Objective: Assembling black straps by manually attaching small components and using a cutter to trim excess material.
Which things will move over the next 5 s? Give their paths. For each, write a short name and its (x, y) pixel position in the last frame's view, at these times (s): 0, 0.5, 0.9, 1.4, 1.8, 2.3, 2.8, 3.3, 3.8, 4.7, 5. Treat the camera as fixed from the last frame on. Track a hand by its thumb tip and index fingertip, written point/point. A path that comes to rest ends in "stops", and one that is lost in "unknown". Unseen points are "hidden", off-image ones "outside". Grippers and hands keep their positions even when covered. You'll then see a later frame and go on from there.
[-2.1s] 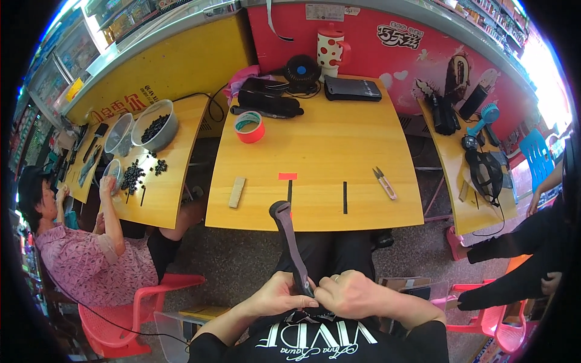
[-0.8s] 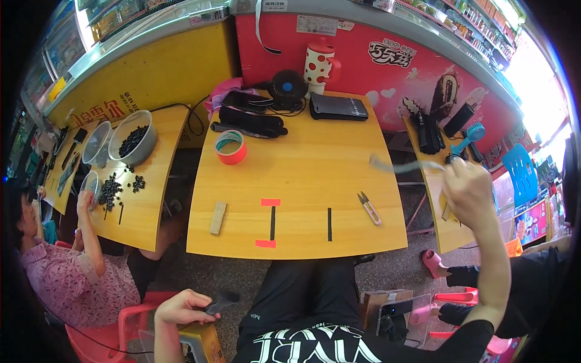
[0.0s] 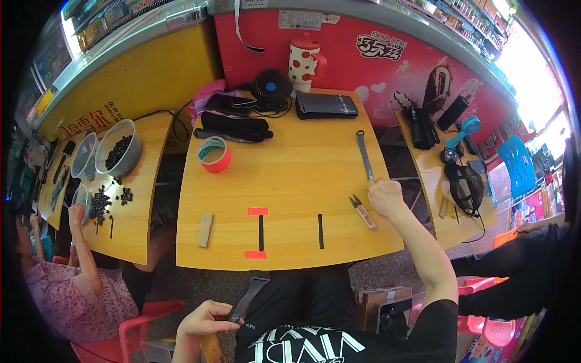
stack of black straps: (248, 299) (240, 294) (199, 295) (195, 286) (185, 306) (197, 293) (203, 294) (206, 295) (201, 291) (298, 292) (324, 290)
left hand: (238, 328)/(243, 323) (240, 336)/(245, 329) (226, 337)/(229, 329) (221, 325)/(224, 318) (221, 335)/(221, 328) (229, 330)/(230, 323) (233, 332)/(235, 324) (237, 332)/(238, 323) (234, 329)/(234, 320) (292, 335)/(298, 327) (312, 337)/(320, 330)
right hand: (375, 192)/(375, 189) (366, 194)/(371, 194) (346, 215)/(351, 213) (342, 232)/(341, 222) (273, 238)/(267, 184) (275, 246)/(274, 207) (269, 252)/(270, 202) (217, 179)/(210, 158) (215, 202)/(207, 197) (296, 301)/(298, 282) (330, 288)/(329, 272)

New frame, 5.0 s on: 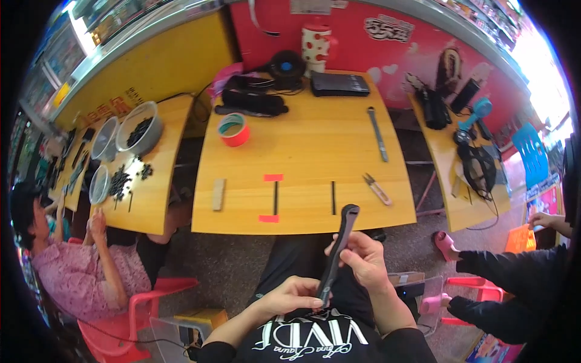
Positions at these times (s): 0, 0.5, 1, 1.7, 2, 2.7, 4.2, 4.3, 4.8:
stack of black straps: (337, 254) (269, 229) (269, 229) (275, 233) (282, 237) (274, 246) (288, 277) stops
pink thread snips: (377, 189) (376, 181) (359, 211) (314, 277) (330, 268) (319, 273) (314, 264) stops
left hand: (322, 304)/(331, 298) (300, 275)/(306, 263) (293, 272)/(299, 265) (306, 277)/(304, 268) (299, 267)/(304, 248) (286, 263)/(290, 250) (287, 256)/(305, 260) stops
right hand: (342, 252)/(342, 236) (381, 188)/(381, 183) (346, 247)/(346, 242) (302, 290)/(308, 272) (309, 279)/(315, 272) (318, 281)/(320, 265) (317, 270)/(321, 257) stops

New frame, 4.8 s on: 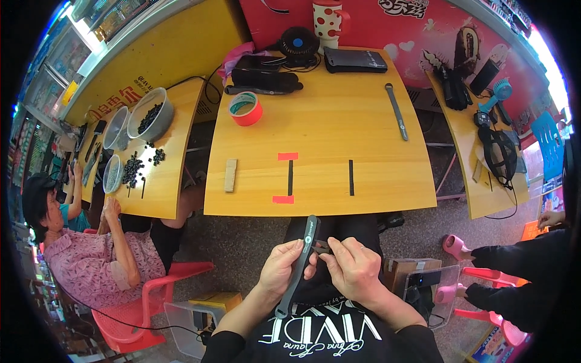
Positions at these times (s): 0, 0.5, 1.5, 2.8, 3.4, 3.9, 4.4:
stack of black straps: (300, 263) (304, 261) (296, 265) (300, 266) (309, 247) (303, 263) (281, 248)
pink thread snips: (325, 249) (324, 246) (389, 184) (397, 177) stops
left hand: (299, 240)/(314, 247) (302, 241)/(316, 246) (296, 243)/(312, 241) (300, 250)/(314, 249) (308, 254)/(310, 242) (303, 270)/(306, 262) (301, 275)/(306, 270)
right hand: (328, 256)/(334, 241) (326, 252)/(333, 238) (386, 187)/(392, 184) (327, 239)/(325, 225) (322, 244)/(326, 236) (335, 251)/(326, 258) (328, 276)/(327, 268)

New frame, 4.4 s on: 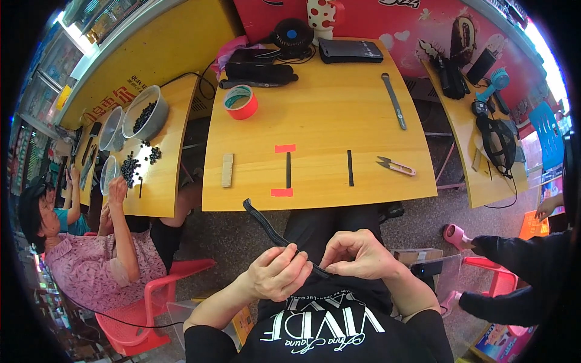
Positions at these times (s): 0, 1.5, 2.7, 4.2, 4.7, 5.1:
stack of black straps: (281, 241) (281, 239) (262, 278) (276, 192) (266, 214) (261, 218)
single black strap: hidden hidden (356, 279) (365, 95) stops
pink thread snips: (397, 167) (397, 167) (397, 167) hidden (388, 154) (391, 154)
left hand: (302, 269)/(307, 264) (308, 279)/(311, 267) (235, 284)/(239, 279) (294, 234)/(301, 211) (297, 248)/(292, 237) (298, 248)/(291, 240)
right hand: (330, 268)/(329, 261) (320, 278)/(318, 277) (417, 282)/(423, 272) (360, 152)/(369, 151) (388, 154)/(389, 147) (396, 160)/(396, 149)

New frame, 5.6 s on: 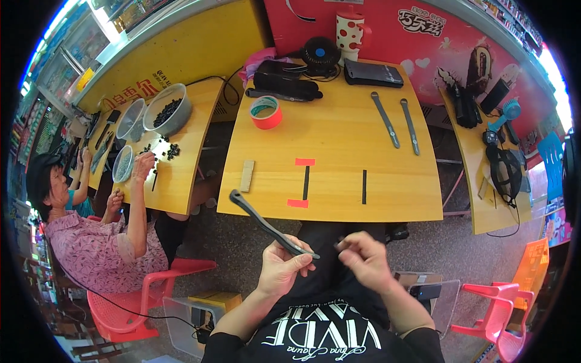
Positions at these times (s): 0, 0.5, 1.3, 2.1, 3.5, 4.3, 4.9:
stack of black straps: (271, 229) (288, 264) (301, 268) hidden (307, 252) (310, 263) (303, 259)
pink thread snips: (343, 245) (334, 238) (326, 250) (323, 249) (330, 243) (359, 258) (357, 261)
left hand: (308, 256)/(301, 247) (318, 311)/(324, 304) (304, 246)/(318, 251) unknown
right hand: (341, 256)/(342, 243) (329, 254)/(331, 249) (326, 261)/(331, 244) (325, 262)/(329, 246) (329, 252)/(334, 241) (359, 231)/(358, 227) (360, 238)/(361, 230)

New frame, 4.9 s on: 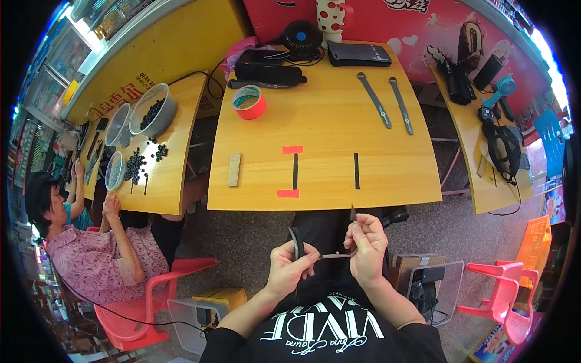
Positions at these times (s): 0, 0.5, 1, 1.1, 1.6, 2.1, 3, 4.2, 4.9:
stack of black straps: (296, 252) (301, 251) (305, 258) (305, 259) (306, 254) (306, 251) (316, 256) (322, 243) (325, 278)
pink thread snips: (350, 251) (361, 245) (375, 242) (375, 241) (376, 242) (371, 242) (380, 231) (401, 160) (399, 168)
left hand: (317, 257)/(316, 254) (318, 256)/(318, 254) (319, 257)/(324, 247) (319, 258)/(324, 248) (320, 258)/(323, 250) (318, 257)/(314, 257) (326, 268)/(318, 274) (325, 250)/(336, 253) (326, 283)/(319, 289)
right hand: (353, 226)/(354, 217) (333, 264)/(320, 251) (336, 261)/(328, 240) (335, 262)/(329, 240) (337, 263)/(331, 241) (336, 259)/(332, 242) (346, 250)/(343, 242) (388, 165)/(388, 152) (346, 272)/(337, 269)

